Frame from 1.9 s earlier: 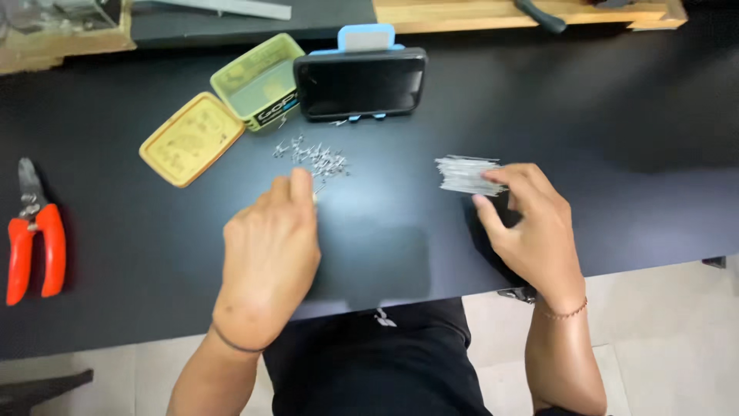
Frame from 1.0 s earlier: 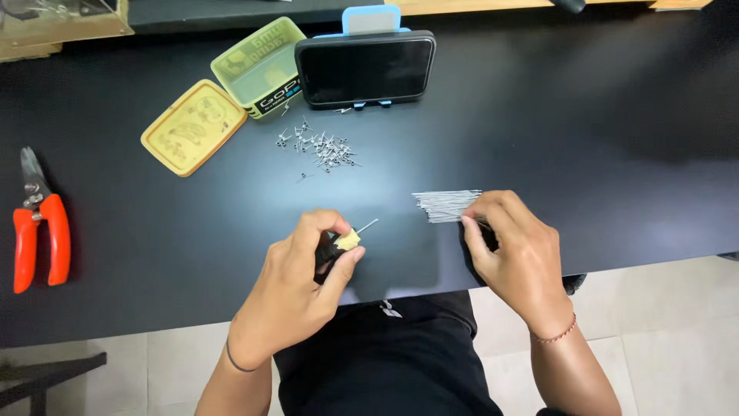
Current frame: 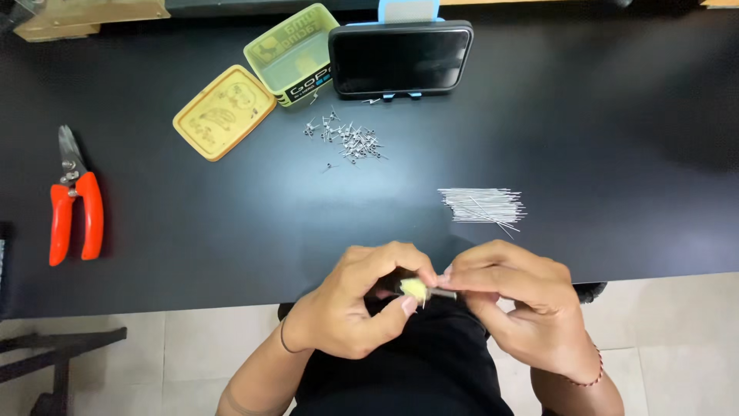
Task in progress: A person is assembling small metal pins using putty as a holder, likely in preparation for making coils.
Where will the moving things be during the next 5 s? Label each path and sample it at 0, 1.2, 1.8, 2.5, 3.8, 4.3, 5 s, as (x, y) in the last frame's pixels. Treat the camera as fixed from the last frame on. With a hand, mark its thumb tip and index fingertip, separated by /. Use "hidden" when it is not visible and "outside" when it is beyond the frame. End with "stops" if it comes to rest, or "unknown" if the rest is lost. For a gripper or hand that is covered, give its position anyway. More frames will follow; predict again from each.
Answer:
black-handled mandrel tool with yellow putty tip: (412, 289) (430, 275) (421, 259) (420, 256) (379, 237) (421, 309) (410, 269)
rounded yellow putty winding tool: hidden (460, 271) (451, 255) (454, 250) hidden hidden hidden
thin silver wire piece: (425, 297) (438, 242) (430, 264) (434, 249) hidden hidden hidden
thin silver wire piece: hidden hidden hidden hidden hidden (440, 312) (433, 270)
left hand: (420, 304)/(431, 286) (427, 279)/(433, 264) (418, 260)/(438, 241) (421, 250)/(416, 250) (389, 251)/(376, 231) (422, 315)/(426, 299) (419, 278)/(428, 265)
right hand: (462, 278)/(442, 290) (474, 252)/(498, 283) (452, 266)/(458, 247) (468, 234)/(490, 266) (499, 220)/(495, 222) (472, 277)/(456, 294) (449, 292)/(437, 272)

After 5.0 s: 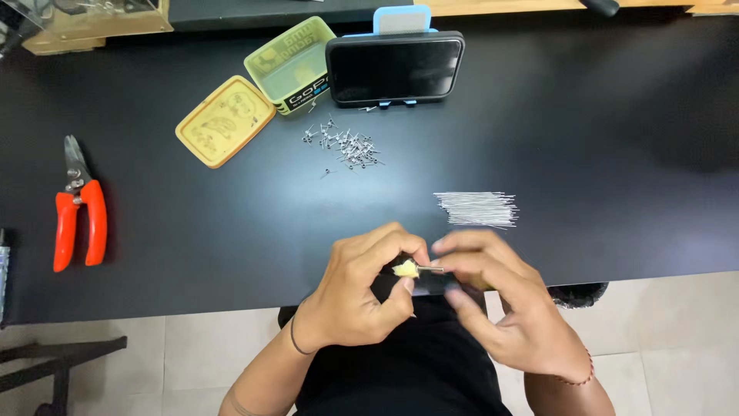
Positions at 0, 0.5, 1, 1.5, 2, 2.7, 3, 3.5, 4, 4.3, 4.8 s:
black-handled mandrel tool with yellow putty tip: (405, 269) (413, 264) (433, 271) (427, 262) (421, 254) (397, 231) (346, 189) (417, 302) (422, 305) (412, 268) (416, 263)
rounded yellow putty winding tool: hidden (452, 260) (460, 267) (454, 257) (449, 250) (508, 237) hidden hidden hidden hidden (470, 259)
thin silver wire piece: (428, 269) (430, 262) (435, 237) (433, 249) (431, 259) (412, 224) hidden hidden hidden hidden hidden
thin silver wire piece: hidden hidden hidden hidden hidden hidden hidden (450, 305) (433, 311) (428, 274) (437, 264)
left hand: (415, 277)/(423, 265) (422, 275)/(429, 257) (427, 273)/(436, 259) (420, 264)/(448, 246) (416, 257)/(438, 237) (404, 251)/(401, 232) (334, 203)/(335, 191) (416, 305)/(423, 285) (423, 314)/(426, 300) (419, 277)/(429, 265) (423, 273)/(429, 258)
right hand: (444, 292)/(433, 272) (460, 270)/(463, 253) (474, 244)/(502, 279) (478, 241)/(466, 265) (452, 261)/(463, 238) (505, 247)/(490, 225) (496, 221)/(492, 219) (479, 267)/(464, 275) (466, 277)/(448, 296) (450, 294)/(440, 281) (473, 275)/(476, 250)

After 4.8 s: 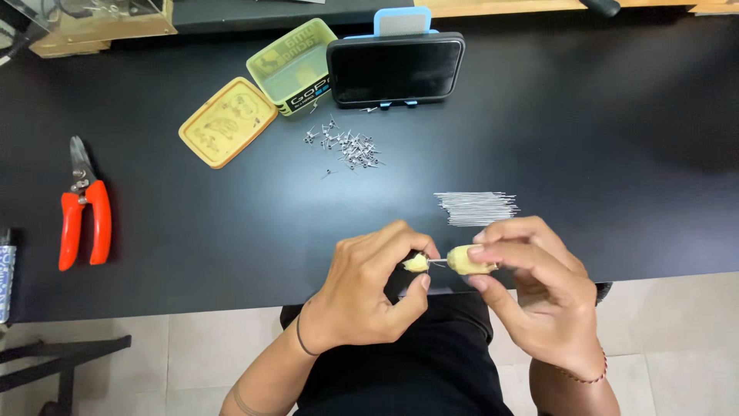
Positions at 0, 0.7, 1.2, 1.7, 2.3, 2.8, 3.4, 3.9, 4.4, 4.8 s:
black-handled mandrel tool with yellow putty tip: (416, 263) (431, 266) (424, 259) (418, 250) (401, 228) (374, 211) (417, 296) (422, 306) (410, 268) (418, 265)
rounded yellow putty winding tool: (469, 260) (458, 261) (453, 254) (449, 246) (499, 231) hidden hidden hidden (475, 260) (451, 265)
thin silver wire piece: (436, 265) (435, 264) (433, 263) (429, 254) (417, 222) hidden hidden hidden hidden hidden
thin silver wire piece: hidden hidden hidden hidden hidden hidden (452, 284) (436, 308) (438, 271) (432, 265)
left hand: (423, 273)/(428, 259) (425, 272)/(453, 246) (419, 262)/(442, 242) (418, 258)/(427, 246) (404, 252)/(403, 230) (371, 222)/(366, 210) (416, 302)/(422, 282) (425, 317)/(428, 303) (422, 283)/(426, 263) (429, 276)/(431, 259)
right hand: (472, 276)/(475, 251) (482, 259)/(457, 253) (456, 265)/(468, 242) (457, 260)/(468, 248) (498, 237)/(483, 221) (499, 222)/(495, 223) (477, 270)/(462, 268) (464, 280)/(446, 295) (490, 279)/(471, 279) (464, 272)/(464, 261)

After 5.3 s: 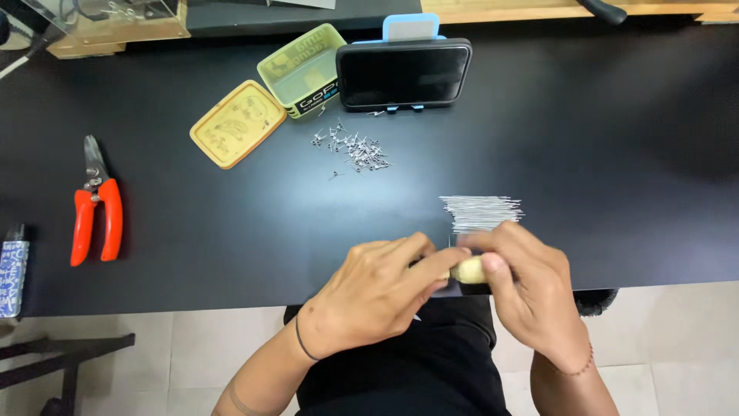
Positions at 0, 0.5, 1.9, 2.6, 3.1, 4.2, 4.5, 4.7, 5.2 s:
black-handled mandrel tool with yellow putty tip: (442, 275) (432, 263) (360, 193) (397, 253) (433, 311) (429, 264) (432, 266) (444, 273) (434, 263)
rounded yellow putty winding tool: (470, 270) (461, 258) hidden (543, 275) hidden (473, 263) (465, 264) (473, 270) (475, 265)
thin silver wire piece: (449, 244) (441, 263) (390, 175) stops
thin silver wire piece: hidden hidden hidden (472, 242) (445, 316) (446, 263) (446, 265) (453, 242) (450, 241)
left hand: (433, 273)/(463, 256) (423, 264)/(450, 245) (348, 201)/(346, 189) (404, 258)/(396, 236) (435, 318)/(438, 305) (439, 275)/(446, 258) (436, 274)/(438, 258) (443, 277)/(439, 265) (440, 265)/(465, 256)
right hand: (495, 259)/(473, 280) (466, 258)/(460, 236) (502, 231)/(496, 234) (505, 244)/(502, 244) (474, 284)/(459, 297) (480, 279)/(481, 253) (475, 273)/(476, 254) (485, 254)/(496, 278) (496, 242)/(470, 271)

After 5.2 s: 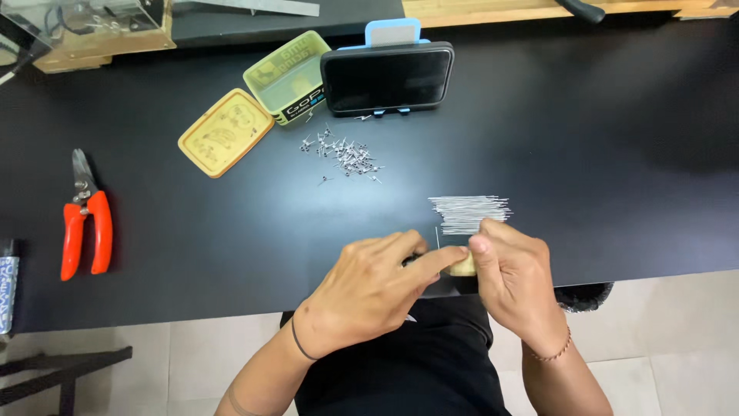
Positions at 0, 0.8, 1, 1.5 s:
black-handled mandrel tool with yellow putty tip: (423, 263) (425, 261) (421, 257) (345, 196)
left hand: (428, 266)/(453, 255) (425, 253)/(419, 256) (424, 258)/(418, 252) (333, 209)/(332, 203)
right hand: (482, 241)/(459, 271) (463, 241)/(467, 260) (457, 247)/(461, 261) (484, 237)/(481, 231)

